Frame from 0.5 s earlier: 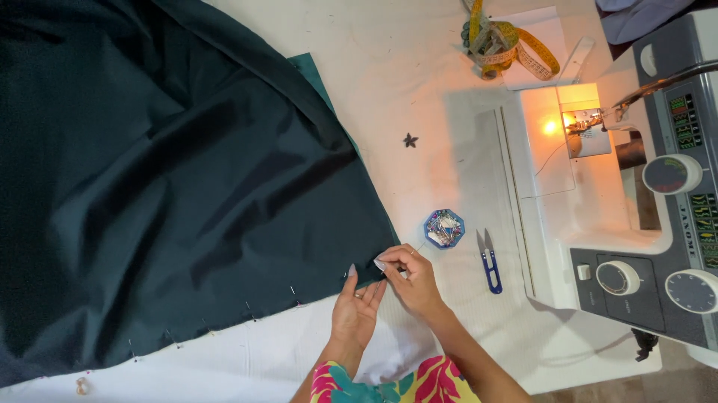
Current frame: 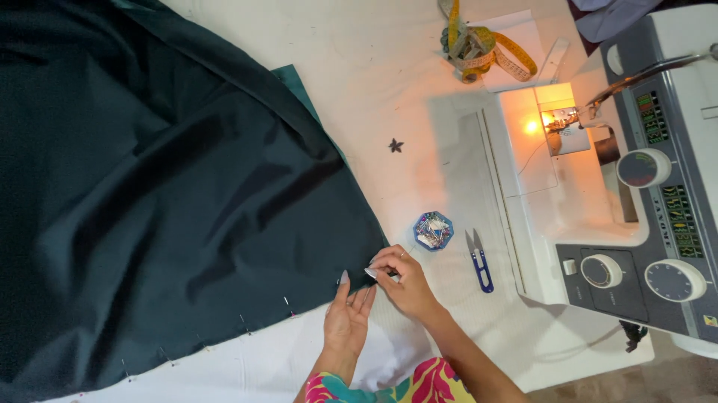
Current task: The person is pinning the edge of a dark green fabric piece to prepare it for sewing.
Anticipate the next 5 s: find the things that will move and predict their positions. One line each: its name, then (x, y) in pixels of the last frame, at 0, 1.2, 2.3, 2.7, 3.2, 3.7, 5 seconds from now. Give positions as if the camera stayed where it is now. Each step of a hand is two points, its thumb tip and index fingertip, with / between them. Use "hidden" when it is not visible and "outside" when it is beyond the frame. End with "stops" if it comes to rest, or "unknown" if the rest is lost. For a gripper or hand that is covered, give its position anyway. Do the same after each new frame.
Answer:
dark green fabric piece: (174, 204) (204, 191) (155, 207) (146, 212) (145, 213) (142, 209) (187, 191)
sewing pin: hidden hidden (445, 221) (369, 258) (324, 285) (323, 287) hidden
left hand: (345, 275)/(355, 272) (348, 275)/(351, 270) (286, 297)/(300, 285) (284, 300)/(298, 287) (283, 300)/(297, 286) (285, 299)/(302, 291) (283, 302)/(287, 291)
right hand: (373, 271)/(368, 269) (367, 270)/(363, 264) (452, 223)/(450, 217) (382, 256)/(379, 248) (330, 284)/(326, 281) (327, 285)/(323, 281) (377, 253)/(378, 242)

